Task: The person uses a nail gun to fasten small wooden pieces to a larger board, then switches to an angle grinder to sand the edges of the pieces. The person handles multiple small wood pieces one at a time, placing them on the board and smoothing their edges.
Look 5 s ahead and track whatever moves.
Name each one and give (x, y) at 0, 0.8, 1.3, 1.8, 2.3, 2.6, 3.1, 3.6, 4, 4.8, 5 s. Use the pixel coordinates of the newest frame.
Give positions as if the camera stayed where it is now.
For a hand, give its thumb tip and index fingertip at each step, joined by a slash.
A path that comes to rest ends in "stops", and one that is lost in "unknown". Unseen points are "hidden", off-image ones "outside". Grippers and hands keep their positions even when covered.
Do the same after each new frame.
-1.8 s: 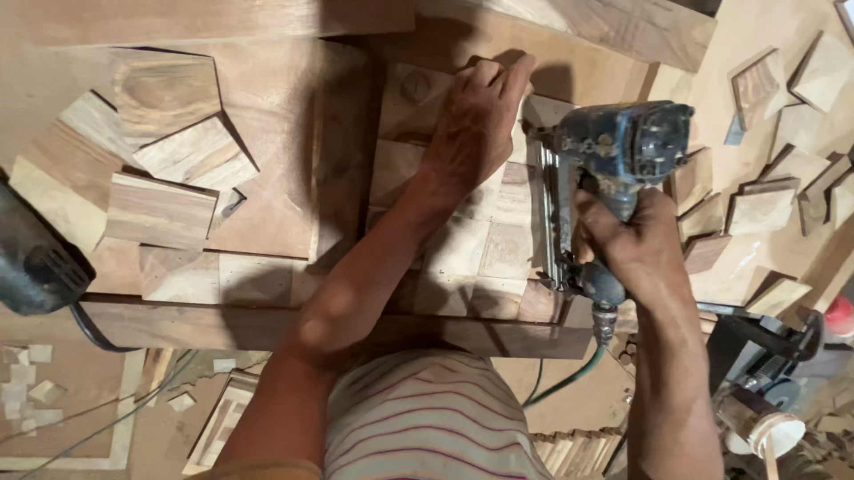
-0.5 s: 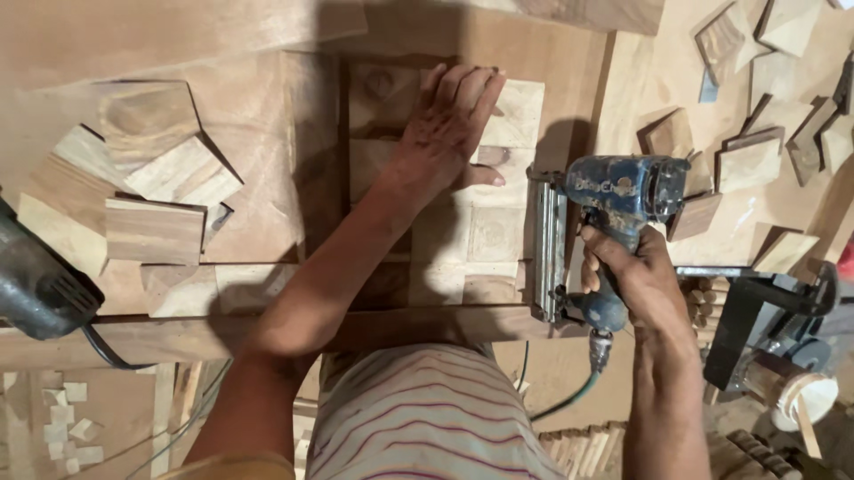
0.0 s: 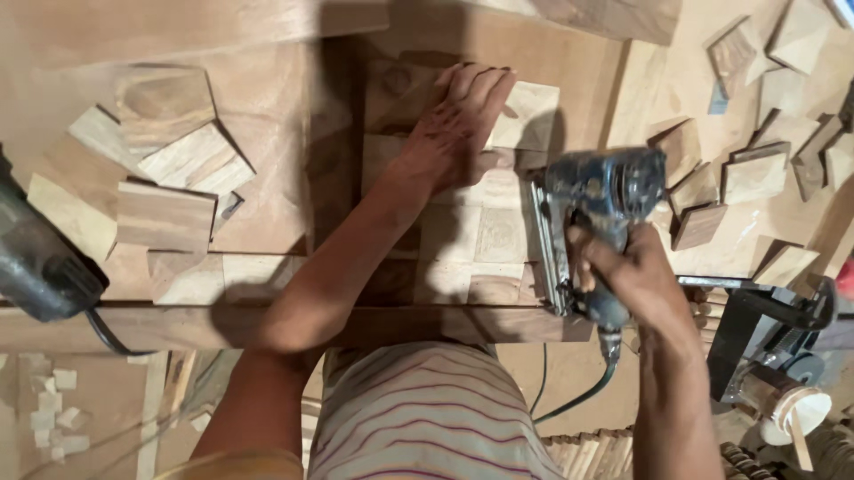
blue pneumatic nail gun: (594, 224) (582, 264) (594, 303) (580, 279) (535, 288) (544, 305) (688, 374) hidden (581, 212) hidden hidden
left hand: (511, 159)/(510, 68) (513, 149)/(502, 63) (511, 146)/(509, 61) (516, 148)/(507, 61) (518, 142)/(510, 57) (519, 143)/(514, 60) (526, 128)/(537, 74) (440, 243)/(474, 219) (400, 222)/(404, 213) (635, 155)/(627, 144) (599, 159)/(588, 157)
right hand: (577, 238)/(577, 250) (570, 276)/(561, 272) (575, 302)/(577, 302) (564, 283)/(561, 280) (540, 310)/(533, 307) (548, 329)/(545, 309) (599, 329)/(598, 330) (640, 288)/(691, 185) (400, 200)/(407, 149) outside outside

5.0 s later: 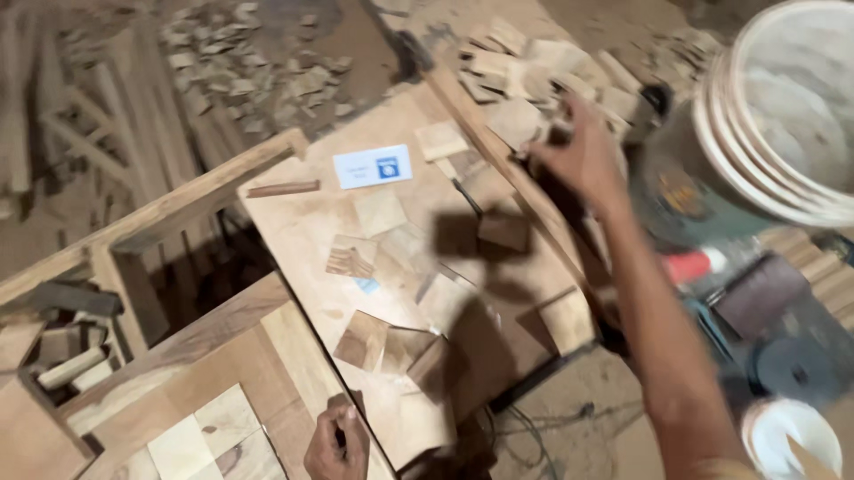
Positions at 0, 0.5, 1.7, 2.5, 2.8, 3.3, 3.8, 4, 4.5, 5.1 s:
dark brown square wood tile: hidden (557, 159) hidden (301, 359) (347, 367) (356, 474) (339, 431) (350, 391) (362, 390) (349, 404)
left hand: (351, 410)/(348, 410) (360, 420)/(351, 420) (345, 414)/(331, 410) outside outside outside outside/(284, 456) outside/(231, 465) outside outside
right hand: (529, 154)/(560, 109) (561, 168)/(571, 115) (428, 234)/(449, 198) (298, 384)/(299, 367) (343, 384)/(348, 374) outside outside/(299, 431) (360, 442)/(320, 389) (364, 426)/(327, 385) (347, 441)/(317, 400)

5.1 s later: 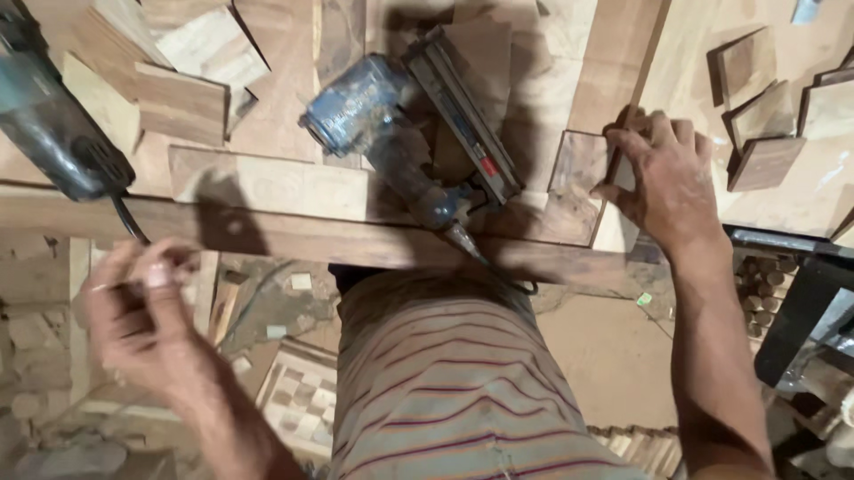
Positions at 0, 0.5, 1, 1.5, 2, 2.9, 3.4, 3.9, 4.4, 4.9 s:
teal angle grinder: (33, 93) (126, 133) (210, 153) (632, 383) outside outside outside outside outside outside
dark brown square wood tile: (580, 164) (681, 193) (681, 193) (681, 193) (662, 166) (659, 161) (666, 159) (687, 219) (675, 187) (661, 181)
left hand: (169, 265)/(146, 255) (207, 174)/(138, 172) (263, 214)/(240, 194) (552, 446)/(574, 368) (634, 186)/(672, 132) (629, 182)/(699, 100) (632, 178)/(690, 118) (635, 228)/(724, 170) (644, 164)/(722, 165) (626, 200)/(672, 143)
right hand: (594, 200)/(610, 135) (597, 303)/(630, 283) (537, 327)/(552, 308) (565, 392)/(542, 328) outside outside/(619, 457) outside/(614, 459) outside/(617, 460) outside/(612, 468) outside/(615, 467)

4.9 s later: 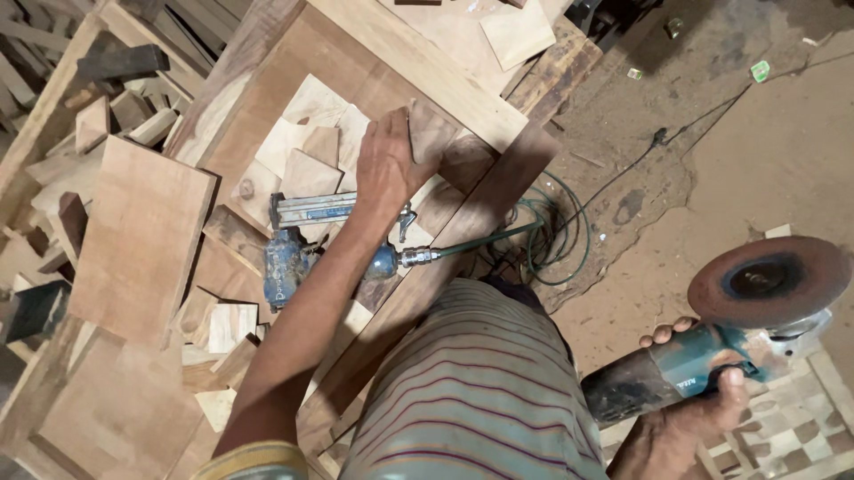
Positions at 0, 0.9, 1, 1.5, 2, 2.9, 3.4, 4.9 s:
teal angle grinder: (707, 349) (710, 351) (710, 353) (688, 350) (623, 301) (598, 261) (593, 269) (603, 231)
dark brown square wood tile: (431, 131) (433, 130) (433, 131) (531, 171) (529, 173) (522, 162) stops
left hand: (436, 162)/(405, 109) (438, 159)/(409, 104) (439, 159)/(408, 105) (514, 212)/(539, 150) (508, 203)/(528, 162) (503, 183)/(523, 151) stops
right hand: (730, 379)/(697, 340) (741, 376)/(705, 335) (739, 378)/(704, 335) (720, 371)/(685, 325) (650, 291)/(612, 278) (616, 248)/(583, 251) (614, 257)/(580, 260) (623, 215)/(591, 221)

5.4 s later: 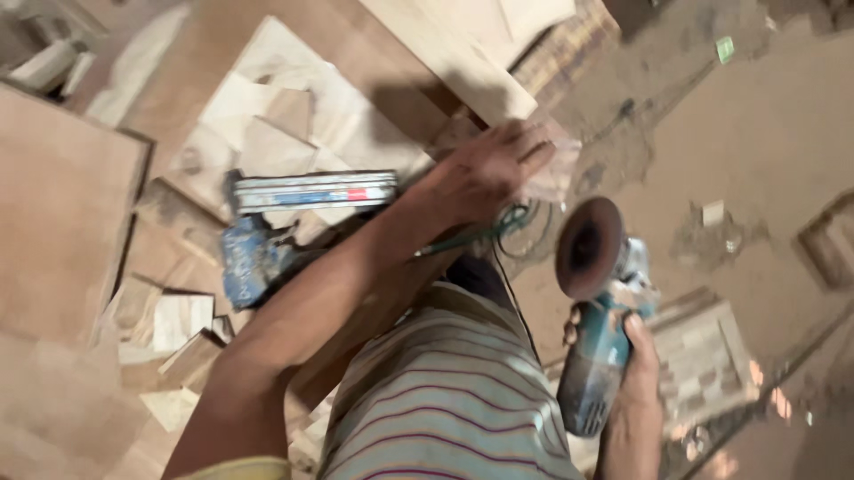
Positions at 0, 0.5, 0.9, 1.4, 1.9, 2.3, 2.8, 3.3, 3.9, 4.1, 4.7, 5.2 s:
teal angle grinder: (603, 327) (636, 308) (643, 306) (655, 300) (656, 289) (659, 287) (657, 288) (639, 308) (597, 283) (596, 260) (597, 292) (605, 256)
dark brown square wood tile: (550, 165) (448, 70) (457, 64) (449, 58) (442, 63) (442, 57) (459, 52) (560, 135) (551, 159) (546, 166) (550, 159) (553, 161)
left hand: (539, 187)/(557, 143) (447, 107)/(415, 37) (447, 100)/(415, 33) (433, 96)/(398, 35) (423, 94)/(395, 42) (416, 61)/(403, 25) (446, 81)/(411, 29) (507, 134)/(520, 102) (525, 191)/(543, 130) (522, 191)/(539, 142) stops
right hand: (634, 321)/(589, 300) (677, 316)/(630, 285) (682, 308)/(633, 274) (695, 302)/(647, 265) (698, 290)/(651, 257) (703, 291)/(653, 261) (697, 297)/(648, 268) (680, 312)/(636, 274) (623, 278)/(583, 261) (620, 248)/(584, 238) (619, 284)/(584, 266) (628, 240)/(591, 232)

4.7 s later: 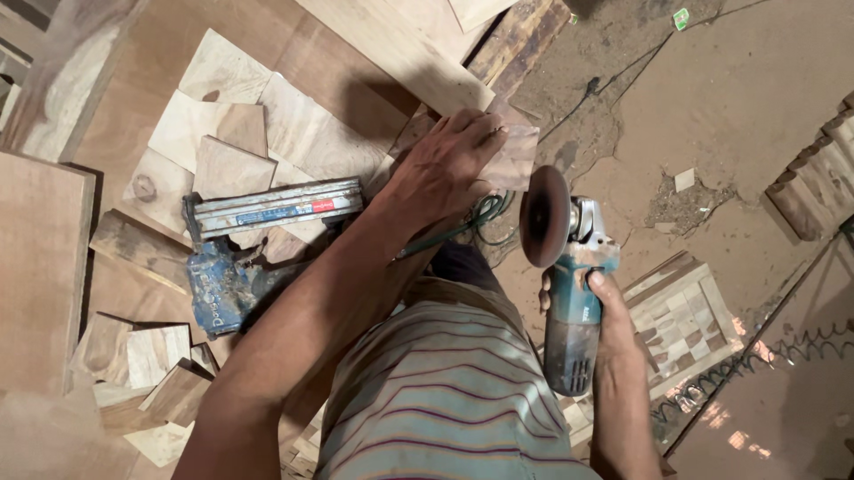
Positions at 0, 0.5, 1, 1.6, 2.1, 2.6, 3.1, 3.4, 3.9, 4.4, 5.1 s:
teal angle grinder: (574, 287) (579, 249) (594, 289) (607, 270) (610, 263) (616, 257) (613, 266) (607, 273) (585, 279) (598, 279) (616, 267)
dark brown square wood tile: (508, 157) (510, 158) (448, 110) (387, 74) (382, 72) (370, 66) (373, 71) (400, 63) stops
left hand: (487, 190)/(499, 131) (487, 189)/(503, 136) (468, 148)/(422, 78) (362, 85)/(356, 36) (365, 83)/(343, 39) (336, 54)/(331, 30) (357, 57)/(347, 27) (381, 49)/(373, 27) (414, 32)/(404, 24) (427, 64)/(384, 8) (414, 73)/(376, 22)
right hand: (594, 277)/(559, 261) (600, 230)/(563, 224) (625, 279)/(581, 260) (637, 261)/(593, 241) (640, 254)/(597, 233) (646, 253)/(604, 239) (645, 262)/(605, 249) (640, 268)/(598, 250) (615, 277)/(583, 258) (633, 272)/(597, 245) (652, 266)/(605, 238)

